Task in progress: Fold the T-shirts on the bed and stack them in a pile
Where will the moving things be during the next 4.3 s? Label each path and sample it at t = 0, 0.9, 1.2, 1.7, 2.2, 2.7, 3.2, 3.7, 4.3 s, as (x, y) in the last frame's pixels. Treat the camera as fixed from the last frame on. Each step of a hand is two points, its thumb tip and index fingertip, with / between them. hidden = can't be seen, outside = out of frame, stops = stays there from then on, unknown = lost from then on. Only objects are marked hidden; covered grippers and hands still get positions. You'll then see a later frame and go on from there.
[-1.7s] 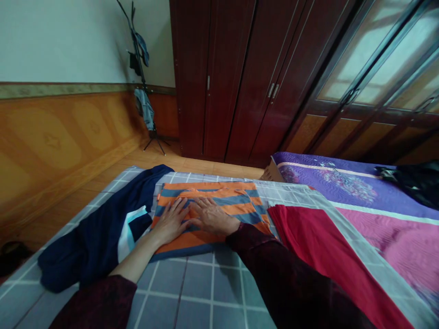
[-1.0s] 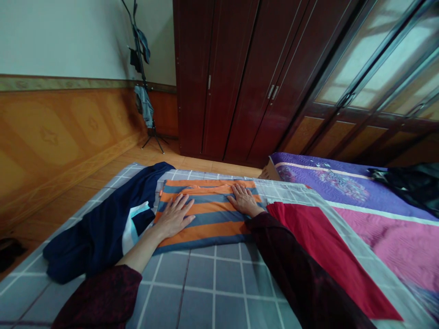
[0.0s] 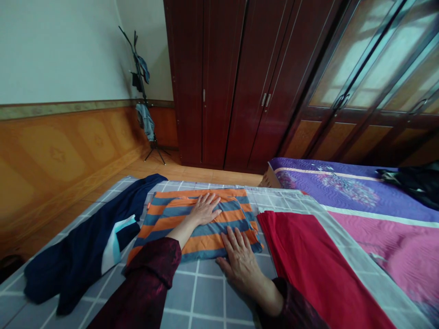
orange and gray striped T-shirt: (199, 222) (200, 220) (198, 246) (194, 267) stops
left hand: (221, 211)/(220, 198) (135, 259)/(147, 261) (110, 288)/(116, 302) (181, 293)/(194, 276) (189, 310)/(201, 268) (185, 307)/(195, 260) (181, 269)/(183, 239) (199, 256)/(202, 232) (245, 254)/(247, 235)
right hand: (219, 259)/(222, 235) (249, 244)/(242, 247) (269, 278)/(263, 288) (199, 296)/(194, 270) (214, 282)/(214, 255) (208, 271)/(212, 244) (217, 259)/(222, 237) (220, 254)/(229, 233) outside/(239, 289)

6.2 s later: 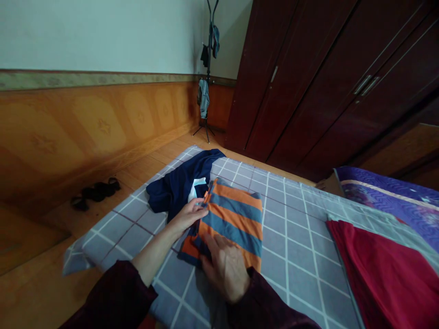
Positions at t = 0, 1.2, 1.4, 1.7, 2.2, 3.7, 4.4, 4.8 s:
orange and gray striped T-shirt: (230, 224) (239, 243) (242, 251) (238, 253) stops
left hand: (210, 211)/(207, 202) (210, 264)/(211, 239) (209, 246)/(207, 225) (221, 196)/(216, 200) (218, 198)/(218, 199) (250, 234)/(252, 212) (244, 261)/(240, 217) (240, 277)/(235, 227)
right hand: (208, 258)/(202, 241) (293, 305)/(283, 309) unknown

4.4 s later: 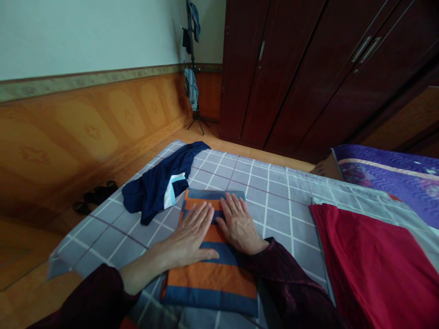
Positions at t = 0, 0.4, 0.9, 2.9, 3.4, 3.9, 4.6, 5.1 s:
orange and gray striped T-shirt: (213, 244) (213, 244) (213, 244) (213, 244) (213, 244) (213, 244) (210, 245) (207, 254)
left hand: (214, 253)/(212, 209) (208, 270)/(207, 221) (200, 290)/(204, 247) outside unknown
right hand: (218, 219)/(221, 201) (226, 234)/(233, 210) (228, 255)/(237, 226) unknown

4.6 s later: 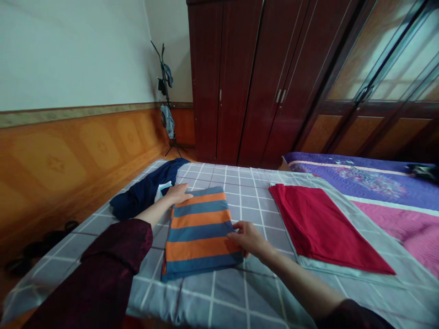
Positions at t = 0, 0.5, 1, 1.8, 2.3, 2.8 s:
orange and gray striped T-shirt: (201, 228) (202, 231) (234, 224) (372, 209) (259, 149) (259, 149)
left hand: (193, 195)/(191, 190) (197, 197)/(194, 193) (223, 192)/(220, 186) (299, 192)/(294, 186) (308, 192)/(312, 187) (351, 252)/(341, 227)
right hand: (229, 235)/(229, 231) (230, 250)/(226, 246) (270, 244)/(256, 238) (383, 246)/(365, 246) (388, 241)/(389, 237) (309, 193)/(313, 190)

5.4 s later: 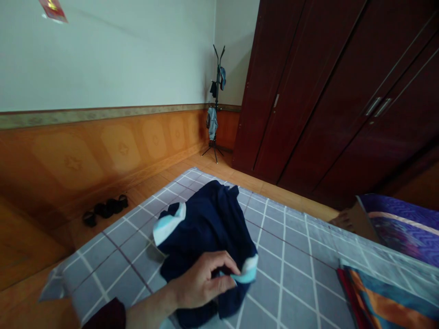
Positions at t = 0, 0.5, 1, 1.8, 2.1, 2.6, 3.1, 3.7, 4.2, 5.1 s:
navy T-shirt with white and light blue trim: (208, 239) (224, 265) (221, 261) (235, 248) (235, 243) (235, 233) (224, 247) (219, 251) (214, 247) (216, 251)
left hand: (231, 273)/(234, 268) (207, 242)/(205, 222) (205, 234)/(206, 235) (223, 266)/(222, 271) (216, 237)/(214, 243) (221, 268)/(225, 272) (222, 262)/(230, 256) (203, 231)/(204, 216) (191, 217)/(188, 213) (190, 222)/(190, 220)

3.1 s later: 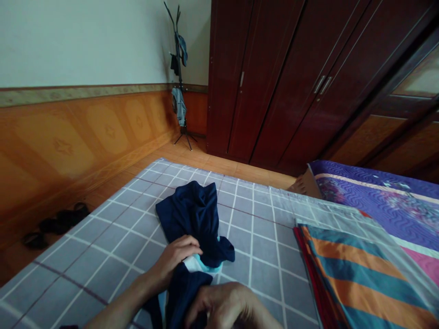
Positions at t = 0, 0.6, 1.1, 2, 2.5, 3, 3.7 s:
navy T-shirt with white and light blue trim: (194, 238) (191, 242) (185, 240) (186, 244) (188, 240) stops
left hand: (192, 253)/(201, 245) (171, 226)/(171, 210) (153, 215)/(151, 211) (153, 221)/(153, 219) (162, 224)/(163, 221) (156, 223)/(160, 217) (153, 224)/(163, 214)

